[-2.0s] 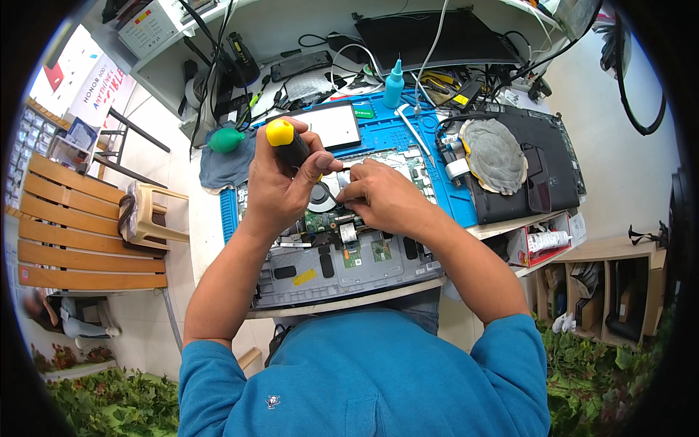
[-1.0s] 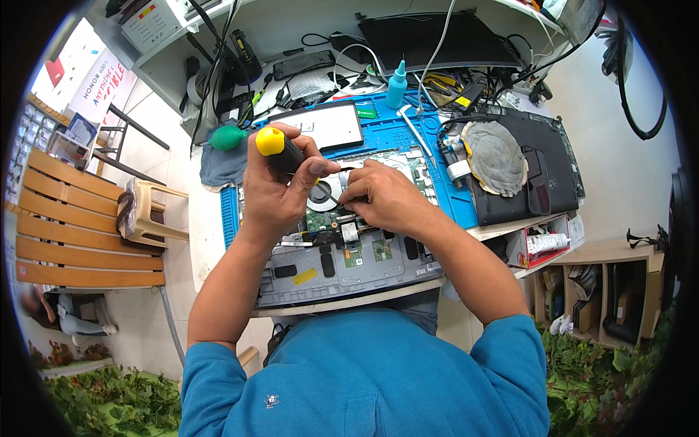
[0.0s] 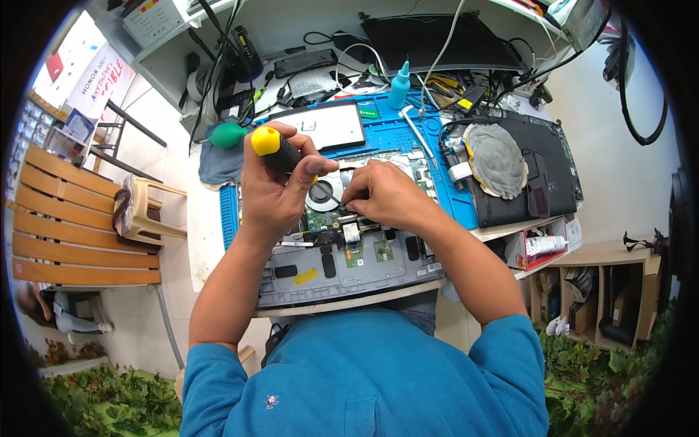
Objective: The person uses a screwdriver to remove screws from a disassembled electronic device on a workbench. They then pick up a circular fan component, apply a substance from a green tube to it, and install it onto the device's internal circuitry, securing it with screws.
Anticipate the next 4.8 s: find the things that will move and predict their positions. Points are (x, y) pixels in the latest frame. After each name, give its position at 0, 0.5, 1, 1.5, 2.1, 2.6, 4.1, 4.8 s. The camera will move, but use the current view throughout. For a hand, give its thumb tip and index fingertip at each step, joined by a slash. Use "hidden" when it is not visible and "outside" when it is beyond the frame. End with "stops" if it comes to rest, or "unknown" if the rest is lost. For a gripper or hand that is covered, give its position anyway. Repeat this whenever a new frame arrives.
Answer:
yellow and black screwdriver: (288, 160) (296, 162) (327, 162) (335, 156) (326, 151) (334, 158) (329, 165) (323, 167)
left hand: (319, 160)/(294, 128) (327, 165)/(304, 135) (328, 174)/(345, 125) (346, 165)/(364, 133) (331, 147)/(345, 123) (331, 152)/(354, 128) (328, 159)/(361, 131) (332, 139)/(339, 116)
right hand: (354, 205)/(348, 200) (354, 206)/(349, 201) (359, 200)/(353, 195) (365, 191)/(341, 193) (370, 195)/(340, 195) stops

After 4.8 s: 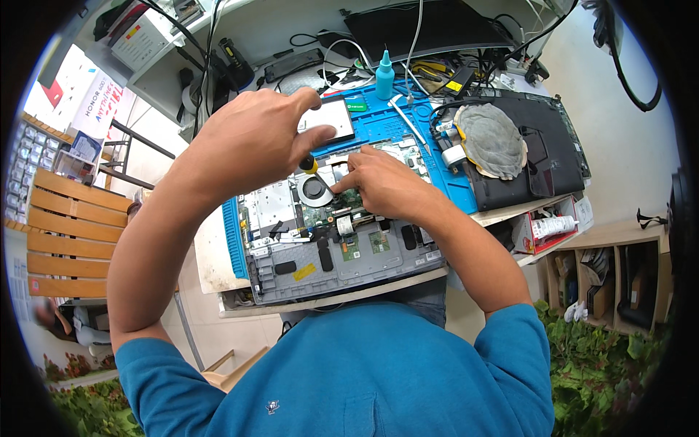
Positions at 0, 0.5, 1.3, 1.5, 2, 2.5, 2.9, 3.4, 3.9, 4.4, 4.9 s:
yellow and black screwdriver: (308, 163) (302, 151) (305, 149) (315, 150) (235, 165) (295, 251) (301, 252) (296, 245) (210, 278) (218, 266) (214, 256)
left hand: (313, 135)/(319, 112) (327, 144)/(315, 96) (332, 161)/(316, 92) (337, 165)/(326, 90) (240, 159)/(227, 92) (299, 266)/(322, 228) (305, 268)/(325, 230) (297, 257)/(317, 223) (228, 272)/(221, 241) (236, 259)/(222, 228) (228, 243)/(218, 218)
right hand: (367, 187)/(333, 189) (376, 184)/(352, 176) (371, 195)/(365, 191) (373, 202)/(367, 197) (376, 220)/(350, 212) (371, 226)/(345, 217) (374, 227)/(345, 217) (374, 223)/(345, 214) (463, 227)/(465, 225) (456, 212)/(456, 206) (461, 206)/(460, 195)

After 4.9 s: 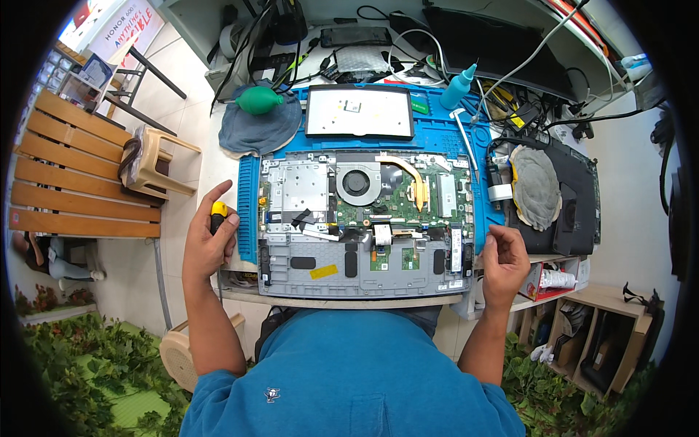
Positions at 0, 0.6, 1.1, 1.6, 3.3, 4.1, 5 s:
right hand: (488, 239)/(491, 228) (479, 237)/(484, 228) (471, 251)/(464, 233) (458, 257)/(442, 240) (454, 257)/(438, 228) (496, 268)/(496, 265) (477, 261)/(474, 252)

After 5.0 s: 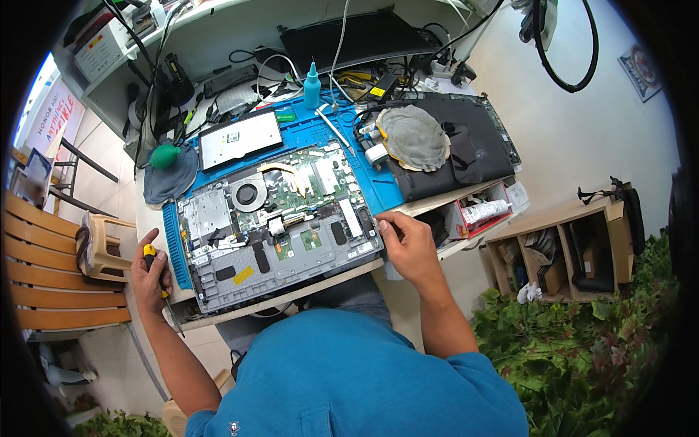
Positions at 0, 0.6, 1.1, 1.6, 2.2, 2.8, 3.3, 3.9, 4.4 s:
yellow and black screwdriver: (153, 268) (164, 261) (172, 260) (174, 243) (174, 241) (174, 231) (170, 232) (163, 270) (173, 274)
left hand: (162, 252)/(156, 230) (181, 252)/(177, 242) (194, 253)/(188, 250) (193, 238)/(181, 244) (193, 237)/(183, 243) (192, 229)/(181, 236) (186, 228)/(179, 233) (181, 267)/(174, 251) (190, 272)/(187, 250)
right hand: (383, 224)/(380, 218) (372, 194)/(377, 194) (368, 192)/(379, 197) (369, 191)/(382, 199) (370, 193)/(381, 202) (369, 194)/(381, 201) (377, 189)/(382, 196) (263, 230)/(235, 224) (226, 249)/(200, 246)

